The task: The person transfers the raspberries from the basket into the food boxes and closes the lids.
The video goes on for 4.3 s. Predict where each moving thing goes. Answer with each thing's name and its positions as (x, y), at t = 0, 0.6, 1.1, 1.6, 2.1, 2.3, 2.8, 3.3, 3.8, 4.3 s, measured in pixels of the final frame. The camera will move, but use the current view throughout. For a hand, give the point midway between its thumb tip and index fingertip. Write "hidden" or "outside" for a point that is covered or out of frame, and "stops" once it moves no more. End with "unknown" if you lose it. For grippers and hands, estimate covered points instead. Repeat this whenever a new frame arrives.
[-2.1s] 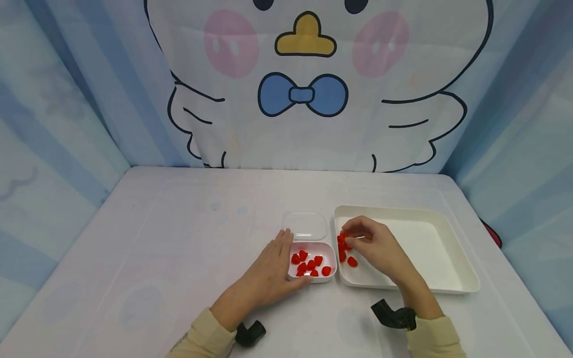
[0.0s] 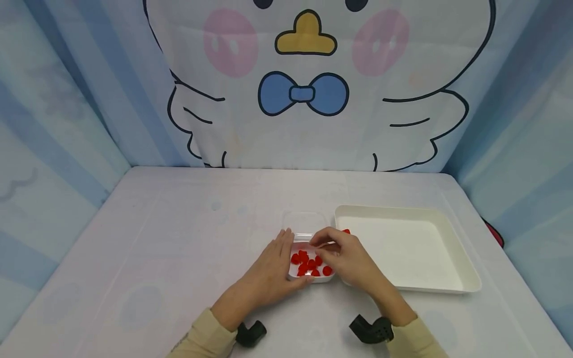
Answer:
right hand: (315, 246) (339, 234) (353, 229) (353, 235) (352, 243) (353, 245) (352, 252) (350, 260) (350, 260) (351, 252)

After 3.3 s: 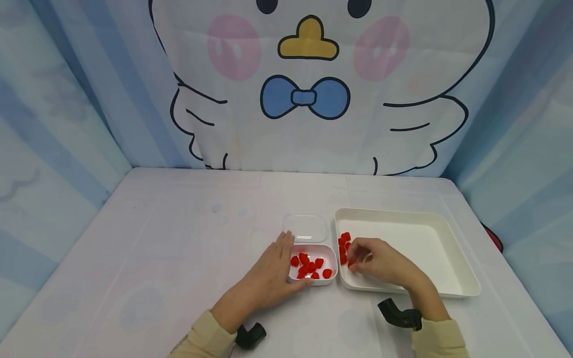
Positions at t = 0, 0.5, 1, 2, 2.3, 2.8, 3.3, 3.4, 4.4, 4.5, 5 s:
red raspberry: (352, 265) (352, 263) (353, 254) (339, 242) (334, 243) (328, 242) (316, 248) (314, 249) (311, 257) stops
right hand: (350, 263) (350, 263) (352, 255) (339, 241) (336, 241) (328, 243) (315, 248) (314, 249) (339, 232) (343, 230) (351, 228)

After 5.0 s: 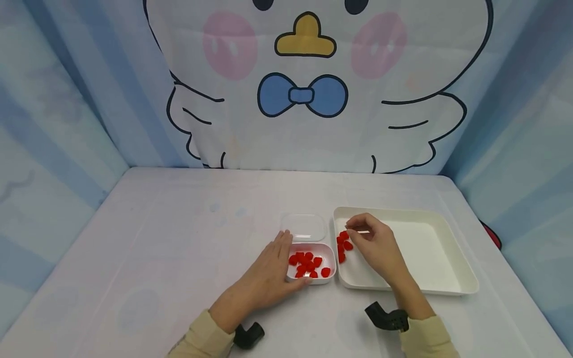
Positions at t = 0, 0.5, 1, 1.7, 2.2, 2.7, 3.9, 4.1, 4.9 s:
red raspberry: (348, 246) (348, 246) (348, 246) (347, 246) (346, 245) (347, 244) (346, 236) (345, 236) (328, 241)
right hand: (349, 226) (352, 231) (352, 232) (350, 238) (348, 241) (349, 241) (349, 232) (347, 232) (328, 239)

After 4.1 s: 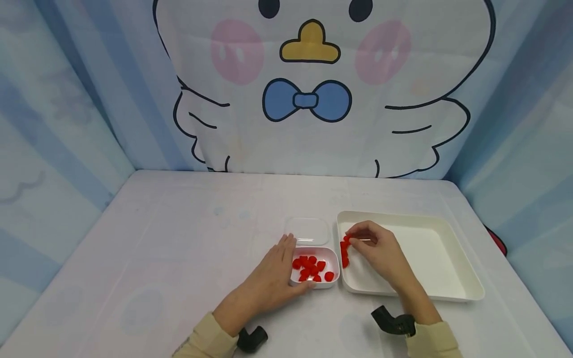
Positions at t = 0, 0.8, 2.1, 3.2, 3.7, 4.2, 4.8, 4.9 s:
red raspberry: (348, 240) (332, 245) (323, 279) stops
right hand: (350, 236) (332, 242) (330, 246) (352, 232) (354, 232) (348, 236) (351, 240) (351, 241)

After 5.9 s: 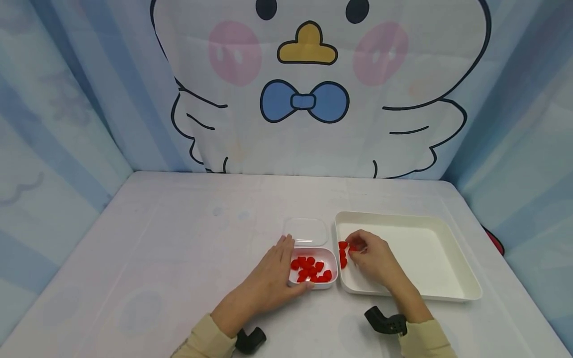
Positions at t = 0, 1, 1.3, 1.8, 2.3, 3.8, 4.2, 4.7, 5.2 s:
red raspberry: (354, 247) (351, 242) (346, 241) (337, 243) (327, 245) (316, 264) stops
right hand: (350, 246) (349, 240) (345, 238) (335, 240) (326, 245) (340, 235) (345, 234) (344, 236) (344, 239)

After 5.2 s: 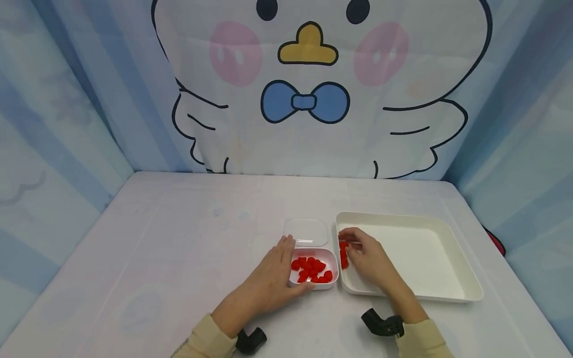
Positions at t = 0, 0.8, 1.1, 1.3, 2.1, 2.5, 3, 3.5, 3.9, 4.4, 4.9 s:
red raspberry: (343, 245) (348, 244) (348, 244) (347, 245) (345, 242) (342, 242) (336, 244) (325, 255) (318, 267) stops
right hand: (344, 239) (348, 238) (348, 238) (348, 239) (345, 235) (342, 236) (335, 240) (325, 251) (323, 257) (335, 244) (344, 238)

